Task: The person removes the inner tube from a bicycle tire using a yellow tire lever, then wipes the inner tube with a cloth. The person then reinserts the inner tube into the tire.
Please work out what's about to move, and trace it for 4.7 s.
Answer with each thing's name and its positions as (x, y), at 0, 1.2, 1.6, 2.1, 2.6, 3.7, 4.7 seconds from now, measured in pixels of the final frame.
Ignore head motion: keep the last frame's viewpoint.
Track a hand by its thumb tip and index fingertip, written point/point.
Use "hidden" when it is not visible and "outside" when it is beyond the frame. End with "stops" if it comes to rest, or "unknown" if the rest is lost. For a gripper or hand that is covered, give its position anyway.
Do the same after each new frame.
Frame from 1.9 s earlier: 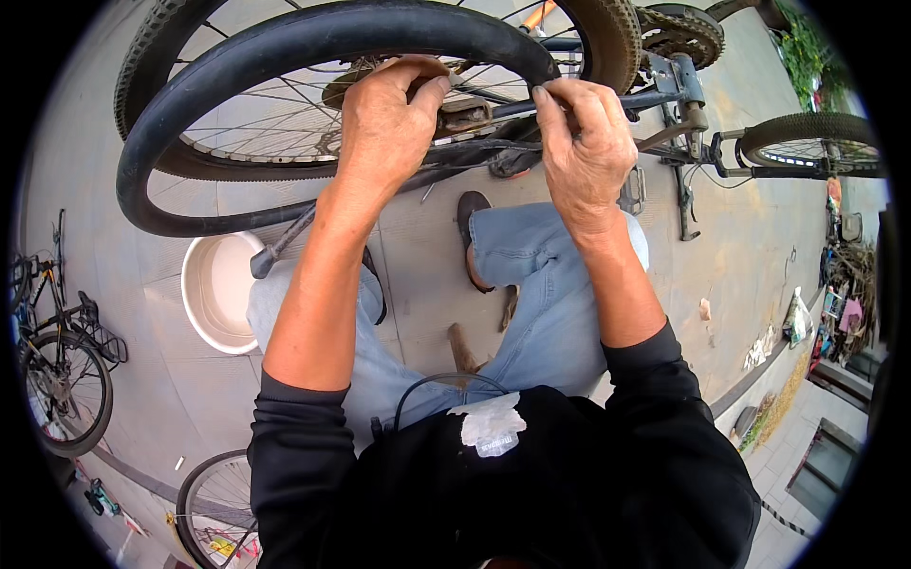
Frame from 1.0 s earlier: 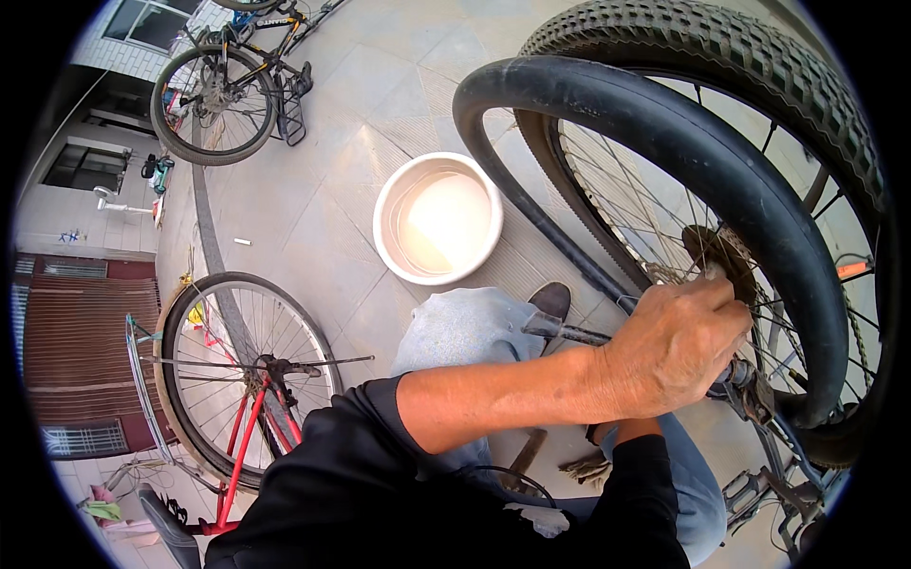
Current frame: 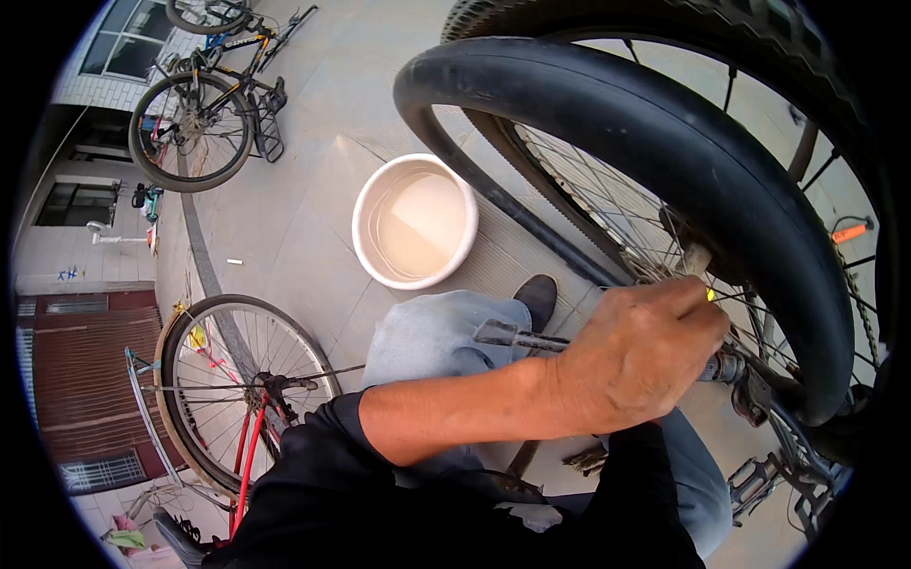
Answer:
black inner tube: (662, 125) (662, 125) (662, 125) (662, 125) (694, 122) (742, 140) (748, 129)
yellow-handled screwdriver (tire lever): hidden hidden (611, 484) (711, 336) (610, 279) (675, 325) hidden
left hand: (700, 340)/(714, 321) (708, 341)/(707, 326) (685, 534)/(646, 512) (705, 536)/(707, 491) (742, 362)/(740, 351) (775, 378)/(784, 368) unknown
right hand: (620, 330)/(618, 333) (632, 354)/(630, 366) (607, 567)/outside (737, 493)/(727, 474) (818, 403)/(838, 399) (847, 418)/(847, 401) (844, 412)/(847, 401)

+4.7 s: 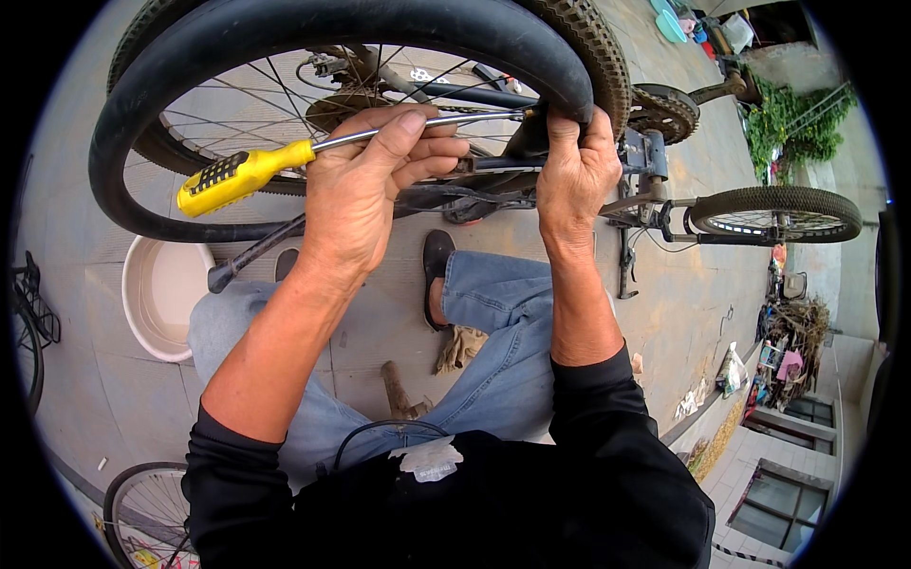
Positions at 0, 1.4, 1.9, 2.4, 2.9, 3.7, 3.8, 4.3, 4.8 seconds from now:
black inner tube: (346, 20) (340, 14) (339, 16) (338, 15) (338, 16) (343, 20) (343, 20) (329, 29) (390, 23)
yellow-handled screwdriver (tire lever): hidden (285, 154) (285, 157) (288, 156) (291, 158) (297, 160) (299, 160) (314, 159) (331, 157)

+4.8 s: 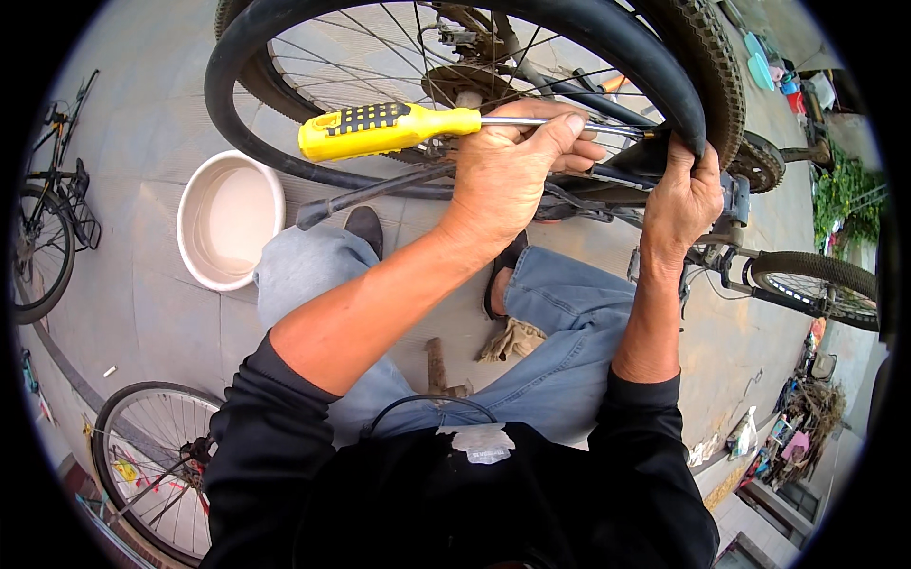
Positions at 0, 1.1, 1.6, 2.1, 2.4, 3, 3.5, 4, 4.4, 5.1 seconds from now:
black inner tube: (527, 9) outside outside outside (488, 1) (491, 6) (463, 5) stops
yellow-handled screwdriver (tire lever): (458, 122) (450, 122) (451, 122) (453, 124) (457, 124) (463, 125) (474, 127) (483, 130) stops
left hand: (573, 117)/(576, 115) (569, 115)/(572, 114) (569, 117)/(572, 115) (572, 120)/(576, 118) (573, 120)/(577, 118) (577, 123)/(579, 119) (584, 122)/(589, 124) (589, 125)/(592, 126) stops

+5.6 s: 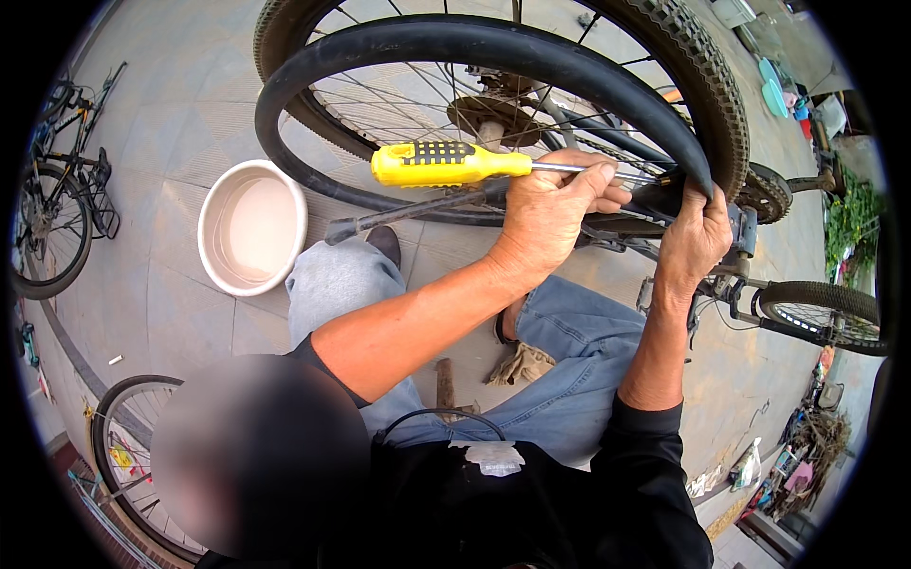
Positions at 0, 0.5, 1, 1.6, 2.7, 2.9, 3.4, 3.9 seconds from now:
black inner tube: (491, 41) (495, 42) (490, 43) (475, 56) (480, 49) (466, 56) (505, 62) (489, 46)
yellow-handled screwdriver (tire lever): (512, 164) (512, 164) (516, 164) (468, 149) (392, 125) (194, 182) (259, 386) (309, 380)
left hand: (608, 167)/(610, 168) (608, 168)/(611, 169) (609, 169)/(610, 168) (570, 141)/(577, 142) (515, 109)/(529, 118) (286, 120)/(328, 121) (282, 375)/(289, 380) (325, 390)/(322, 394)
right hand: (693, 176)/(693, 167) (694, 178)/(693, 169) (695, 177)/(694, 169) (659, 175)/(684, 147) (636, 144)/(661, 122) (618, 150)/(648, 120) (622, 140)/(654, 113) (632, 132)/(657, 111)

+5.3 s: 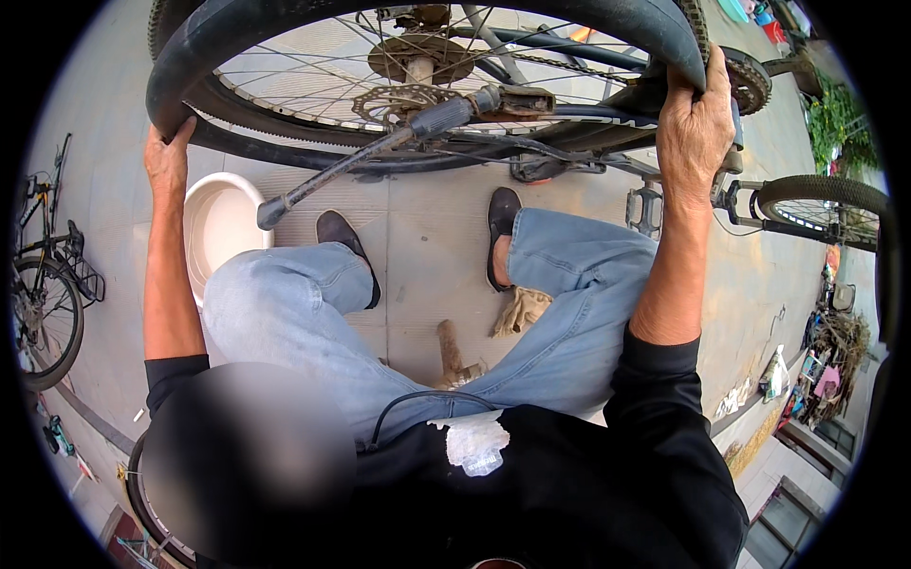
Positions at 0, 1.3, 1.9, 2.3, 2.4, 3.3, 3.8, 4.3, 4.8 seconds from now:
black inner tube: (278, 11) (403, 13) outside (517, 4) (517, 7) outside (317, 1) outside outside
rear bicycle wheel with knobby tire: (693, 26) (677, 41) (671, 32) (673, 24) (675, 29) outside outside outside outside
left hand: (188, 116)/(177, 111) (162, 107)/(156, 103) (131, 89)/(126, 80) (118, 71)/(116, 54) (112, 76)/(111, 58) unknown
right hand: (672, 62)/(706, 43) (668, 75)/(686, 53) (669, 72)/(683, 51) (665, 33)/(679, 15) (660, 37)/(675, 22) (664, 80)/(695, 55) (659, 82)/(693, 59) (659, 77)/(696, 57) (655, 58)/(682, 45)

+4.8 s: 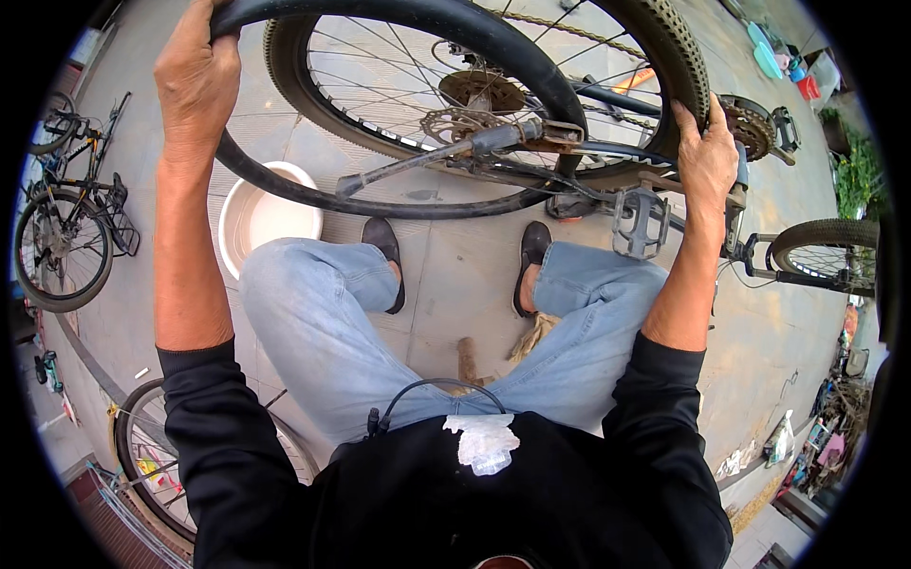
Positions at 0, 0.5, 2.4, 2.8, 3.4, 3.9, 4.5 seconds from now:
black inner tube: (420, 11) (492, 40) (560, 80) (550, 71) (481, 23) (392, 17) (377, 18)
rear bicycle wheel with knobby tire: (672, 43) (676, 56) (686, 96) outside stops
left hand: (220, 27)/outside (221, 24)/outside (238, 19)/outside (240, 28)/outside (258, 41)/(247, 23) (258, 53)/(244, 32) (249, 68)/(238, 38)
right hand: (672, 106)/(697, 95) (675, 93)/(700, 85) (694, 110)/(710, 93) (760, 129)/(761, 121) (454, 249)/(458, 241) (456, 234)/(460, 227) (477, 181)/(481, 174)

